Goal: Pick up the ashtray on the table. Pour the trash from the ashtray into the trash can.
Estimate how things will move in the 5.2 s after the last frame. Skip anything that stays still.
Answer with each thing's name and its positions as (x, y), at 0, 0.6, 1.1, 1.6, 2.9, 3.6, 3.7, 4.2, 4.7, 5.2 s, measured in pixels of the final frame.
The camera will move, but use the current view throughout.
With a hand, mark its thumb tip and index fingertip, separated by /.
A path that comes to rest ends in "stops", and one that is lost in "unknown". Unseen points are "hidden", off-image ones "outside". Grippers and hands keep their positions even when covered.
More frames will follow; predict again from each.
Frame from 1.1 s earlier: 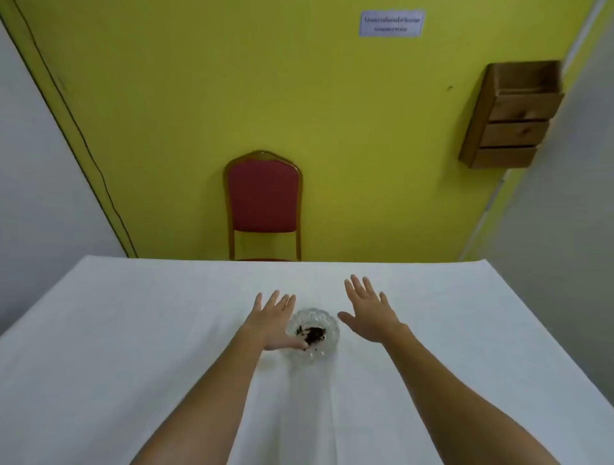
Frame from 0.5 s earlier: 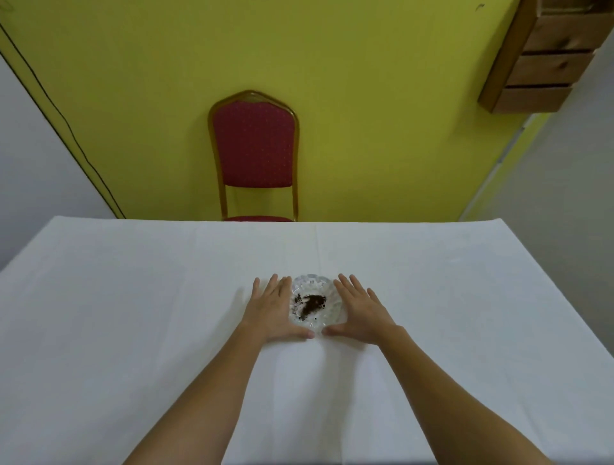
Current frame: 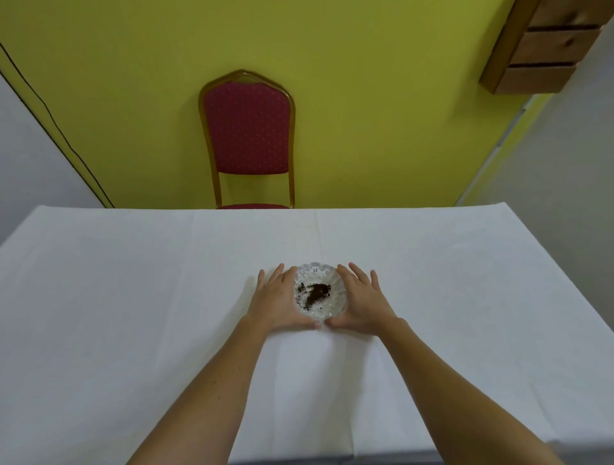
clear glass ashtray: (319, 291) (387, 303) (571, 316) outside outside (580, 371) (575, 369) (562, 379) (569, 385) (568, 382)
left hand: (323, 324)/(294, 263) (378, 335)/(364, 264) (548, 352)/(537, 258) outside outside (556, 389)/(523, 355) (550, 392)/(515, 358) (547, 394)/(508, 358) stops
right hand: (324, 319)/(338, 265) (387, 335)/(414, 274) (559, 357)/(613, 286) outside outside (588, 374)/(584, 366) (581, 371)/(580, 363) (573, 383)/(567, 374) (572, 385)/(565, 380) (577, 382)/(569, 377)

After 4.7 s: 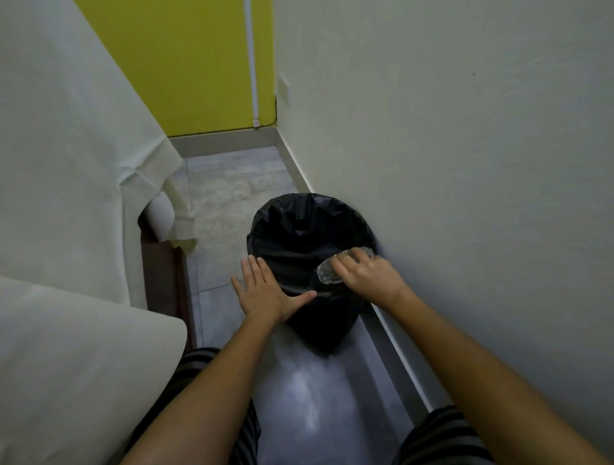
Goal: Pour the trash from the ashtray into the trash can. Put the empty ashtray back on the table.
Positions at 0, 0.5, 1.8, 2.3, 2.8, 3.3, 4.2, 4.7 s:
clear glass ashtray: (342, 266) (340, 260) (344, 257) (341, 258) (351, 233) (391, 107) hidden hidden
left hand: (315, 292)/(255, 257) (316, 290)/(255, 256) (318, 287)/(257, 256) (318, 286)/(256, 256) (341, 276)/(305, 223) (420, 147)/(337, 95) unknown
right hand: (347, 265)/(342, 261) (353, 257)/(346, 254) (352, 254)/(350, 259) (349, 256)/(346, 257) (358, 233)/(362, 225) (405, 97)/(403, 64) unknown

